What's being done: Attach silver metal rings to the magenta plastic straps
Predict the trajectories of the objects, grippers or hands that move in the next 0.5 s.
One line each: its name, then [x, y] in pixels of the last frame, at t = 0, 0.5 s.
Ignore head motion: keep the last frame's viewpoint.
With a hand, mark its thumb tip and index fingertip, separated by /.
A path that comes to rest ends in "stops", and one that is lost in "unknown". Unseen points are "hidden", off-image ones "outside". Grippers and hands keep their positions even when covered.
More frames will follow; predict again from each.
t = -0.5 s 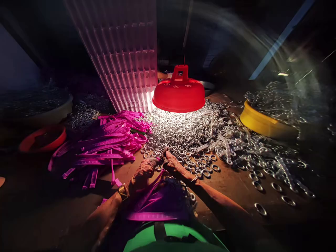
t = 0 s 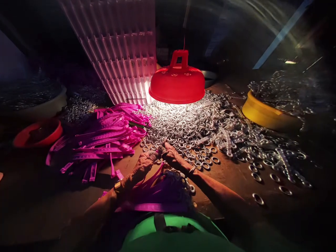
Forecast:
magenta plastic strap: [156, 155] [162, 175]
right hand: [160, 148]/[162, 150] [168, 194]/[164, 181]

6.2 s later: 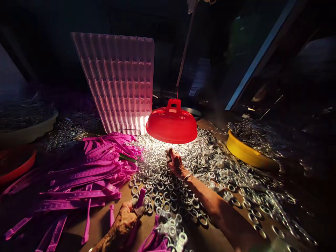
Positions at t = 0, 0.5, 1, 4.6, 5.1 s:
magenta plastic strap: hidden hidden [145, 192] [152, 193] [159, 240]
silver metal ring: hidden hidden [172, 174] [156, 189] [166, 233]
right hand: [169, 160]/[164, 157] [168, 145]/[165, 144] [170, 174]/[172, 178] [154, 186]/[153, 190] outside/[162, 244]

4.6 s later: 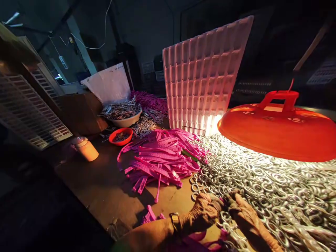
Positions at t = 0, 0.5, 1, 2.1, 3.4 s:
magenta plastic strap: [220, 201] outside outside [244, 248] outside
silver metal ring: [227, 200] outside hidden hidden hidden
right hand: [225, 195]/[223, 199] outside outside outside outside

